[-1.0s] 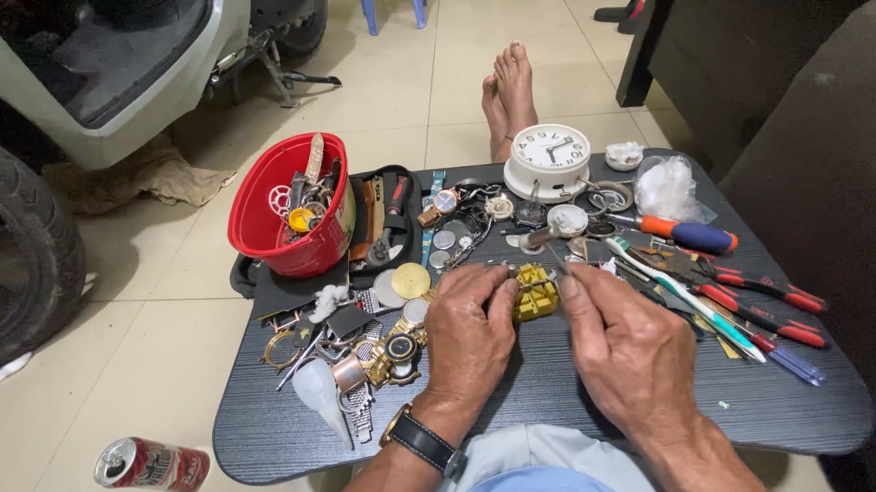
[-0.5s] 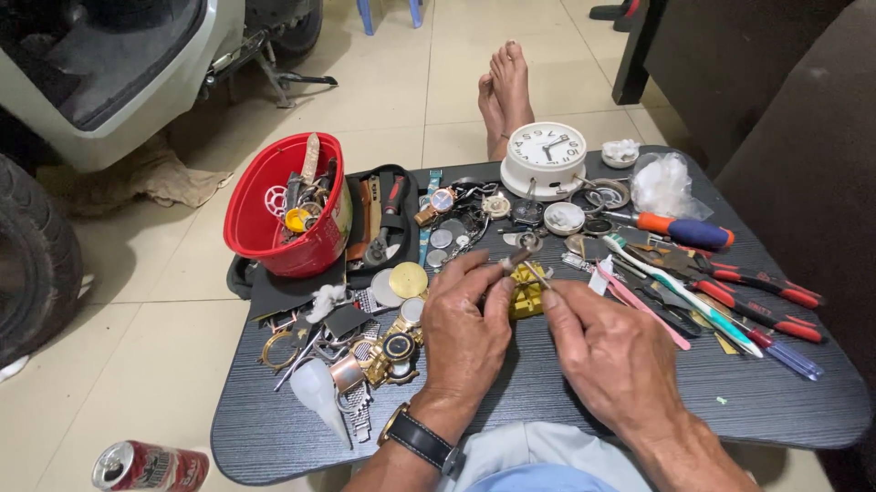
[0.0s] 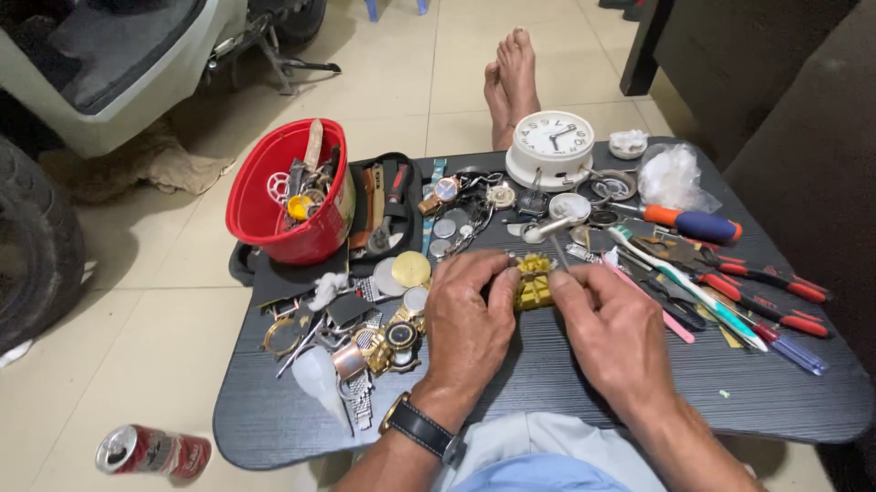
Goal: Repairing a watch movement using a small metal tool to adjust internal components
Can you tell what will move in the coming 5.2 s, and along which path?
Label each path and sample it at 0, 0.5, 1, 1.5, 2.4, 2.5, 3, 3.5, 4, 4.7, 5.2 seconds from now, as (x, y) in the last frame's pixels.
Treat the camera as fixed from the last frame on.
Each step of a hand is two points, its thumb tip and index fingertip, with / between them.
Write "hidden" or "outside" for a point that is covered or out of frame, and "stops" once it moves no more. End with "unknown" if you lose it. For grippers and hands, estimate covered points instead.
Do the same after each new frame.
left hand: (511, 277)/(512, 267) (508, 264)/(509, 253) (511, 272)/(516, 263) (500, 268)/(510, 260) (508, 254)/(513, 247) (492, 253)/(496, 244) (493, 264)/(494, 245) (497, 259)/(504, 258) stops
right hand: (560, 284)/(559, 289) (552, 280)/(554, 276) (563, 268)/(557, 268) (563, 276)/(559, 279) (547, 280)/(554, 283) stops

